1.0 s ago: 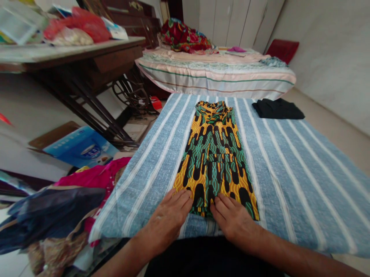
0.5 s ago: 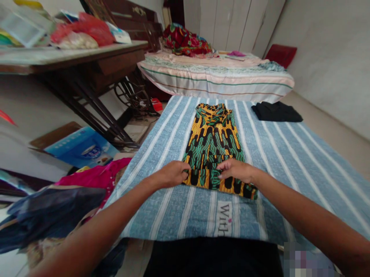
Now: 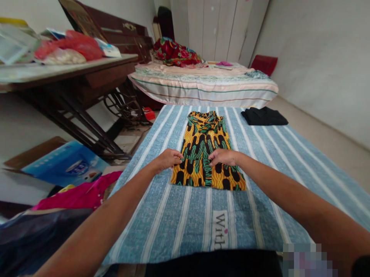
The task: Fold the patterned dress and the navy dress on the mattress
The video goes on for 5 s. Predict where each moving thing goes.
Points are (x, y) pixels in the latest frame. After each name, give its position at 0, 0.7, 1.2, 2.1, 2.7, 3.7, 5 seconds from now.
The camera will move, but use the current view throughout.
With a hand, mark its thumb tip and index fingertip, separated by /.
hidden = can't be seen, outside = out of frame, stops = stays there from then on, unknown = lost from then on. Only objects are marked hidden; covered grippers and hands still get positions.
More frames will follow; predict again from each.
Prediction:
green, yellow and black patterned dress: (206, 148) (208, 157) (207, 160) (209, 161) (206, 158) (205, 147) (209, 147)
left hand: (183, 162)/(183, 161) (173, 199)/(177, 196) (180, 189)/(179, 186) (193, 211)/(194, 211) (187, 191)/(194, 186) (202, 144)/(197, 137) (202, 142)/(198, 137)
right hand: (210, 167)/(214, 165) (219, 210)/(216, 215) (234, 210)/(231, 211) (223, 226)/(216, 221) (201, 218)/(200, 208) (189, 120)/(189, 123) (188, 119)/(193, 119)

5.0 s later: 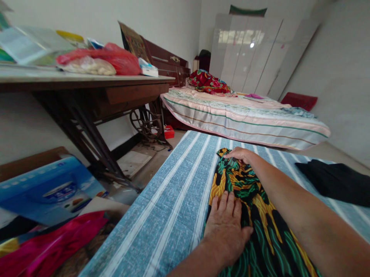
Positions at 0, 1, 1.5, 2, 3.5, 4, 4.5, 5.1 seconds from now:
green, yellow and black patterned dress: (257, 222) (254, 221) (252, 221) (247, 220) (243, 214) (251, 215) (253, 215) (247, 212)
left hand: (256, 227)/(242, 200) (257, 229)/(242, 202) (251, 223)/(239, 199) (246, 216)/(237, 195) (226, 159)/(226, 159) (227, 159)/(226, 160) (228, 160)/(226, 158) (232, 158)/(225, 155)
right hand: (222, 157)/(229, 158) (217, 149)/(219, 150) (258, 156)/(255, 158) (280, 171)/(275, 167) (270, 165)/(266, 166) (344, 176)/(342, 172) outside outside

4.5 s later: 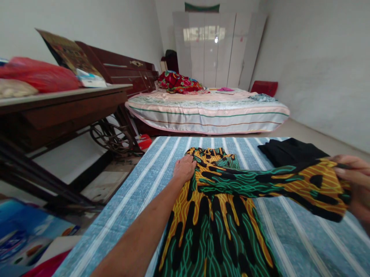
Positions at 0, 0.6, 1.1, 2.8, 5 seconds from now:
left hand: (196, 162)/(194, 160) (199, 159)/(194, 157) (193, 153)/(191, 155) (188, 157)/(186, 159) (186, 173)/(186, 173)
right hand: (335, 171)/(344, 169) (314, 198)/(316, 194) unknown

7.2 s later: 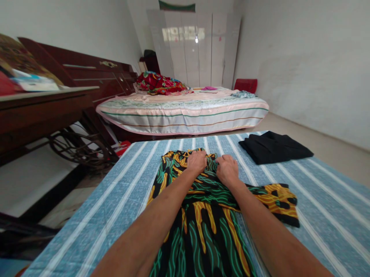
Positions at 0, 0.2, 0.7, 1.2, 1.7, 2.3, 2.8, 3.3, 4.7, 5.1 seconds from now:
green, yellow and black patterned dress: (199, 217) (201, 218) (200, 219) (202, 220) (202, 220) (203, 221) (197, 222) (193, 225) (203, 276) (203, 276)
left hand: (206, 159)/(206, 158) (205, 159)/(205, 159) (208, 160)/(207, 161) (207, 158)/(208, 155) (208, 158)/(211, 156) (212, 153)/(212, 155) (212, 159)/(213, 161) (189, 176)/(192, 174) outside outside

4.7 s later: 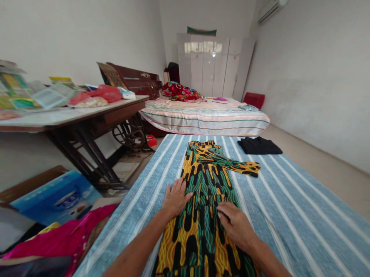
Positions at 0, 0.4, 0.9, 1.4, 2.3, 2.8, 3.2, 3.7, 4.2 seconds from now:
green, yellow and black patterned dress: (207, 196) (207, 196) (207, 196) (207, 196) (207, 196) (207, 196) (205, 188) stops
left hand: (190, 194)/(187, 183) (193, 201)/(190, 189) (195, 222)/(191, 204) (195, 252)/(192, 222) (185, 244)/(185, 223) (197, 180)/(190, 171) (196, 170)/(197, 169) (204, 162)/(204, 164) (203, 162)/(204, 163)
right hand: (222, 215)/(215, 211) (222, 228)/(213, 224) (224, 238)/(216, 232) (228, 237)/(220, 232) (199, 261)/(197, 264) (247, 178)/(244, 177) (249, 172)/(248, 170) (251, 173)/(250, 172) (254, 171)/(253, 170)

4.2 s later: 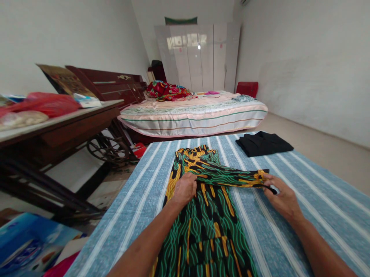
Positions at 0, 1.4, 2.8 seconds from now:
left hand: (195, 182)/(197, 183) (199, 187)/(197, 183) (207, 171)/(202, 167)
right hand: (266, 187)/(265, 186) (265, 183)/(264, 183) (260, 179)/(266, 168)

